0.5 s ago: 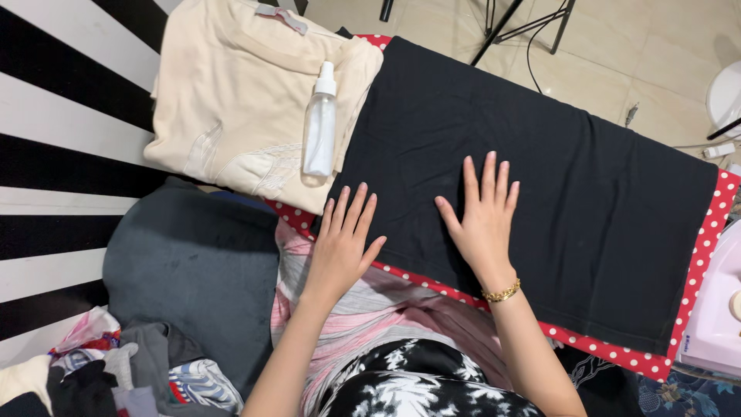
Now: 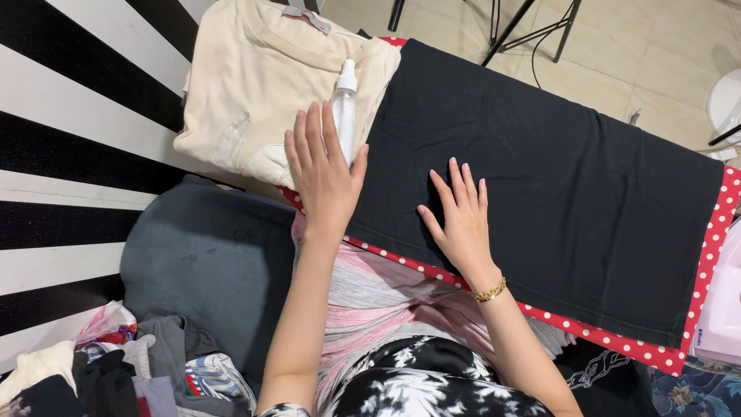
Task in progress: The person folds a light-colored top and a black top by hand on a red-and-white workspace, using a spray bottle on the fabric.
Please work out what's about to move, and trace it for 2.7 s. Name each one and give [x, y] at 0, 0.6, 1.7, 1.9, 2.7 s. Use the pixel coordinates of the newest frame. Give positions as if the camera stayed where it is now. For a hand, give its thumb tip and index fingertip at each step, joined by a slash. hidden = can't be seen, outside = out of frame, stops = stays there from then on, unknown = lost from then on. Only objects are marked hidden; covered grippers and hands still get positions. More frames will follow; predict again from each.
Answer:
clear spray bottle with white cap: [344, 116] [438, 208] [471, 204] [492, 193] [558, 292]
left hand: [362, 148]/[326, 105] [434, 244]/[417, 199] [375, 225]/[361, 182] [396, 227]/[384, 184] [467, 246]/[459, 200]
right hand: [421, 209]/[434, 171] [473, 179]/[433, 156] [476, 149]/[460, 193] [508, 131]/[483, 170] [558, 246]/[532, 274]

